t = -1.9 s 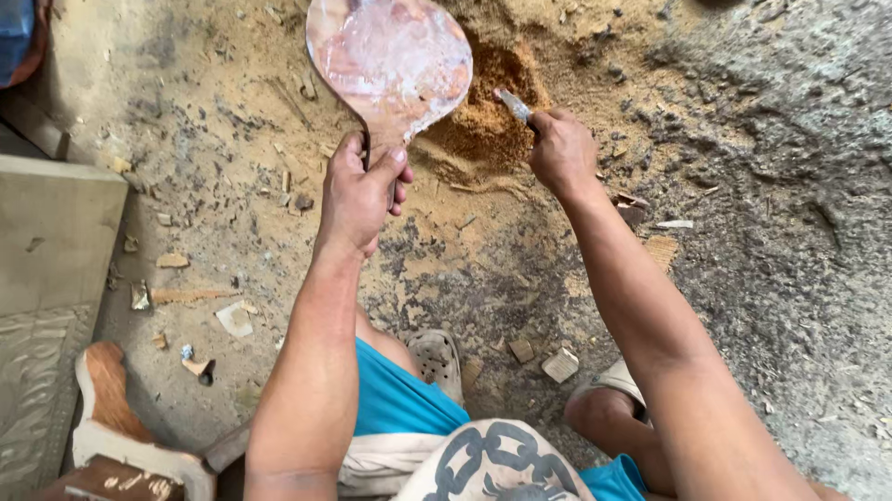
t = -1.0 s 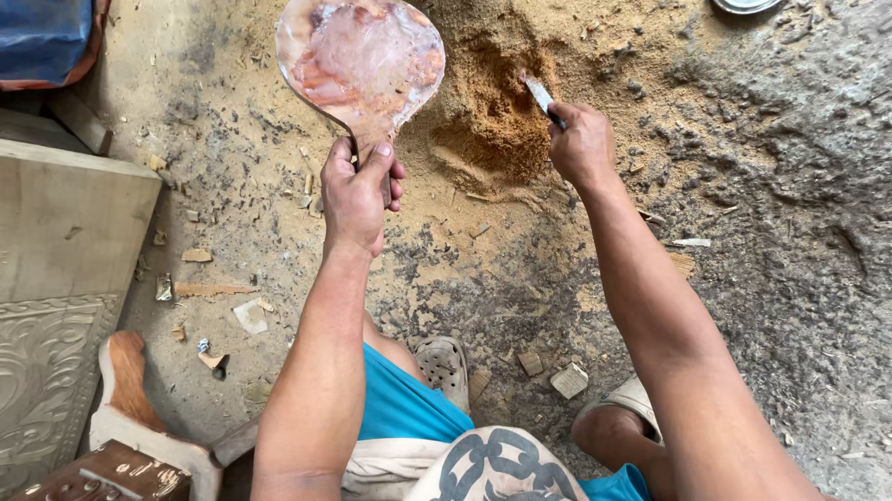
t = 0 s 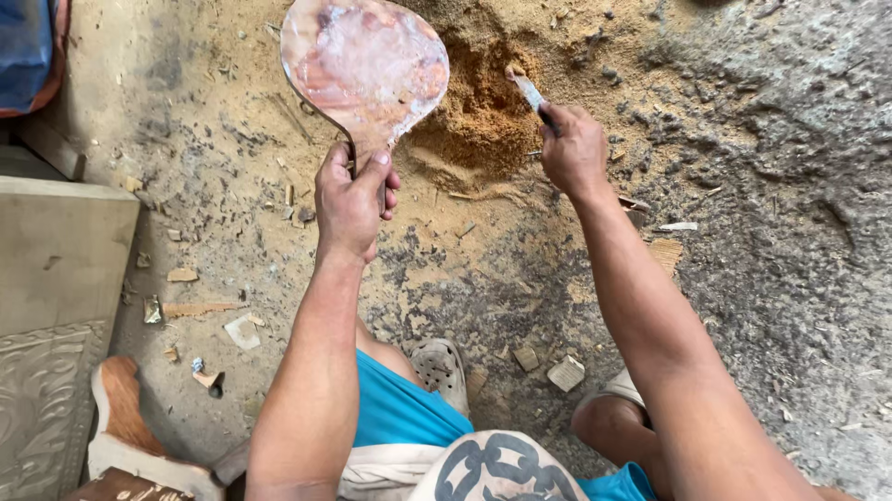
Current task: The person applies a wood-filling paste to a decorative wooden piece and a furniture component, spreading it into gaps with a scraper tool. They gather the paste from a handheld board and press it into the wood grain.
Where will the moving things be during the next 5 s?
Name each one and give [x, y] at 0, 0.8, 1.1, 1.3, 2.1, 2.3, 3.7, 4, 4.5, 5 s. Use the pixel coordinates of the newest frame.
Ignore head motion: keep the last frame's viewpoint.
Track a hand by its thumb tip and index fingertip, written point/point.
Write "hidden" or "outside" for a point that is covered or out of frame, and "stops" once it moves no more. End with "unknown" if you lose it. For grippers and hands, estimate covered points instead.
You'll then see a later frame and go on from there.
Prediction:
round wooden mixing paddle: [365, 72] [381, 69] [381, 73] [381, 72] [385, 76] [382, 77] [705, 305] [710, 300] [714, 297] [717, 298]
black-handled scraper knife: [538, 106] [530, 103] [546, 88] [545, 91] [546, 89] [546, 96] [751, 373] [731, 359] [727, 346] [720, 344]
left hand: [384, 149]/[382, 149] [394, 153]/[392, 155] [392, 154]/[392, 155] [391, 155]/[392, 157] [391, 158]/[392, 159] [389, 156]/[390, 158] [649, 341]/[643, 304] [651, 343]/[635, 313] [650, 341]/[642, 309] [659, 331]/[645, 305]
right hand: [545, 129]/[542, 112] [541, 121]/[536, 108] [551, 110]/[547, 99] [562, 113]/[552, 99] [566, 110]/[554, 91] [566, 118]/[545, 101] [754, 386]/[756, 373] [735, 370]/[730, 356] [720, 371]/[730, 354] [716, 382]/[715, 357]

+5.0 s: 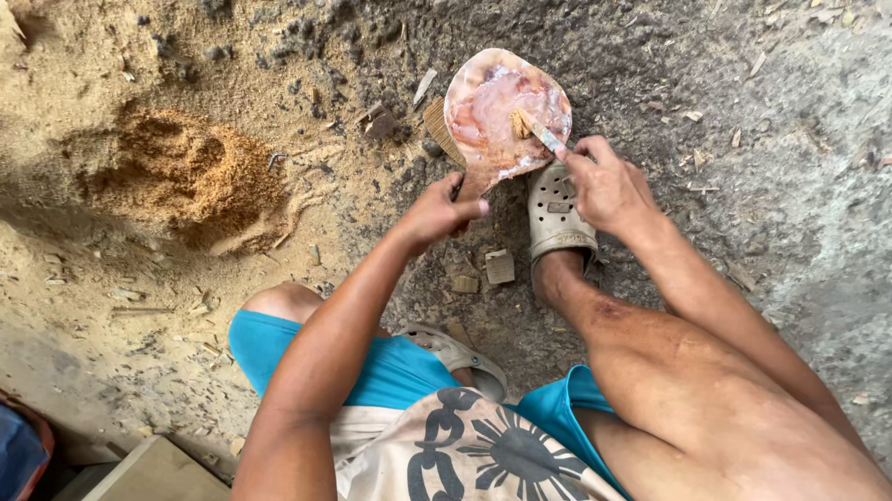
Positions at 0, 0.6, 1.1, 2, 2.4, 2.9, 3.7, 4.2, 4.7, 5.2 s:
round wooden mixing paddle: [505, 118] [502, 126] [470, 99] [475, 101] [472, 100] [474, 90] [478, 96] [468, 104] [464, 105] [460, 89]
black-handled scraper knife: [555, 146] [603, 147] [559, 164] [553, 167] [548, 130] [566, 175] [532, 165] [534, 185] [545, 128] [576, 158]
left hand: [482, 201]/[470, 181] [497, 213]/[463, 173] [496, 179]/[474, 166] [499, 179]/[484, 167] [502, 180]/[486, 169] [503, 175]/[491, 166] [501, 178]/[475, 156] [490, 184]/[474, 167] [478, 192]/[468, 171] [469, 180]/[466, 167]
right hand: [581, 180]/[562, 160] [626, 166]/[612, 139] [581, 194]/[578, 163] [567, 193]/[562, 165] [569, 167]/[555, 142] [588, 202]/[571, 174] [554, 196]/[541, 172] [568, 212]/[544, 191] [566, 155]/[557, 129] [591, 191]/[588, 168]

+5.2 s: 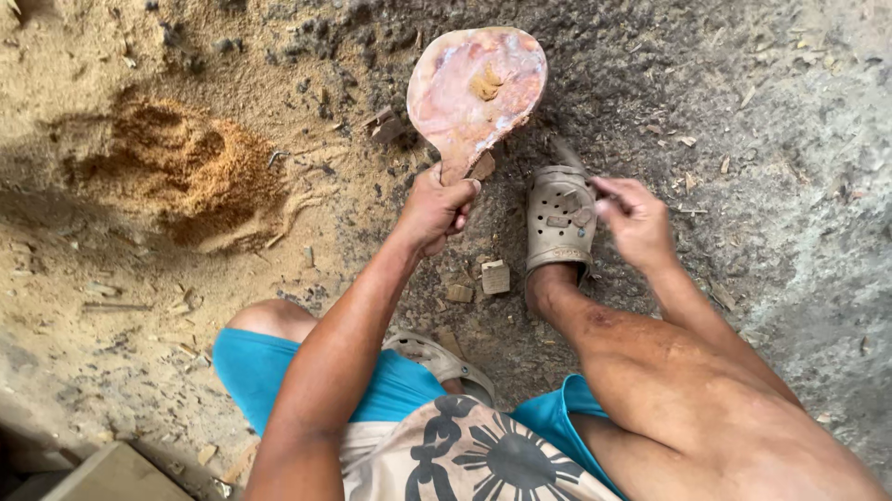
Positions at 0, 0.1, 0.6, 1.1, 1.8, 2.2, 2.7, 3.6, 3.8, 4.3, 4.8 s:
black-handled scraper knife: [581, 170] [591, 147] [560, 127] [549, 136] [559, 133] [576, 164] [550, 105] [590, 139] [579, 145] [544, 181] [563, 147]
left hand: [478, 185]/[474, 173] [477, 184]/[476, 172] [475, 189]/[468, 176] [473, 193]/[460, 168] [462, 199]/[459, 184] [459, 191]/[456, 182] [465, 193]/[464, 179] [464, 192]/[455, 168] [467, 197]/[441, 165] [489, 187]/[484, 169] [472, 181]/[463, 176]
right hand: [594, 203]/[592, 180] [605, 179]/[602, 157] [575, 148]/[575, 126] [570, 170]/[561, 140] [561, 162]/[559, 131] [589, 187]/[587, 154] [567, 125]/[565, 110] [614, 149]/[601, 127] [606, 163]/[592, 144] [580, 199]/[567, 174] [589, 170]/[575, 147]

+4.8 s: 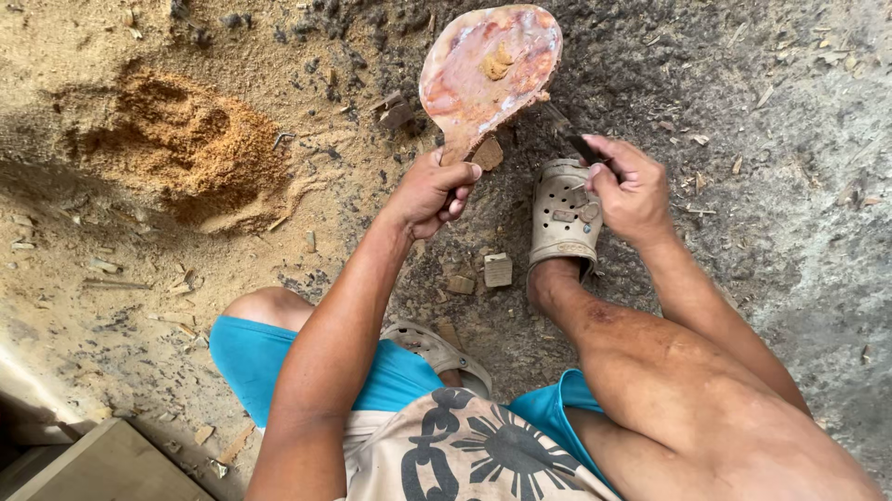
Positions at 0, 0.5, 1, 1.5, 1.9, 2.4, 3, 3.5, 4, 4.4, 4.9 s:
round wooden mixing paddle: [488, 74] [484, 92] [483, 105] [484, 101] [483, 106] [484, 108] [476, 113] [476, 119] [484, 103] [488, 106] [492, 98]
black-handled scraper knife: [574, 139] [577, 128] [538, 147] [535, 156] [529, 154] [560, 154] [533, 141] [526, 165] [538, 143] [536, 161] [541, 152]
left hand: [480, 170]/[470, 164] [476, 186]/[476, 166] [471, 190]/[461, 178] [468, 182]/[451, 165] [469, 193]/[452, 176] [465, 196]/[448, 181] [460, 193]/[442, 185] [454, 200]/[435, 180] [462, 193]/[452, 178] [466, 188]/[452, 167] [468, 186]/[455, 164]
right hand: [600, 163]/[586, 140] [604, 153]/[589, 128] [568, 168]/[553, 148] [553, 173]/[542, 153] [543, 181]/[543, 165] [552, 170]/[552, 153] [542, 164]/[543, 149] [538, 181]/[536, 165] [543, 168]/[546, 152] [544, 173]/[544, 159] [550, 175]/[550, 157]

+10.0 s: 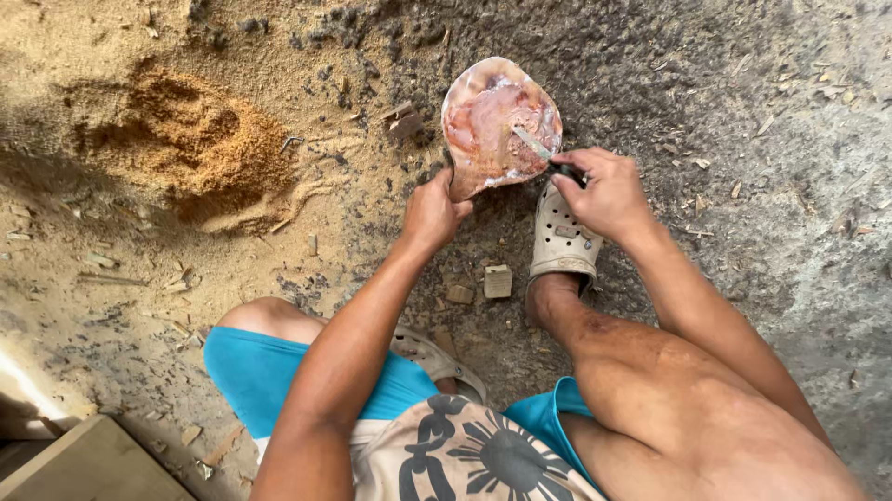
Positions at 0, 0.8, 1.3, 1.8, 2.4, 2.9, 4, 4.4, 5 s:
black-handled scraper knife: [549, 156] [546, 180] [574, 138] [560, 156] [580, 146] [587, 157] [565, 150] [561, 169] [560, 165]
left hand: [470, 199]/[458, 174] [470, 202]/[457, 175] [465, 201]/[454, 175] [471, 202]/[458, 177] [476, 203]/[473, 176] [481, 207]/[477, 180] [483, 207]/[479, 178] [496, 205]/[486, 178] [495, 204]/[491, 178]
right hand: [556, 183]/[555, 167] [556, 192]/[556, 171] [583, 158]/[585, 138] [569, 178]/[567, 162] [592, 166]/[587, 152] [596, 175]/[590, 167] [584, 183]/[573, 160] [574, 192]/[568, 165] [590, 180]/[573, 152]

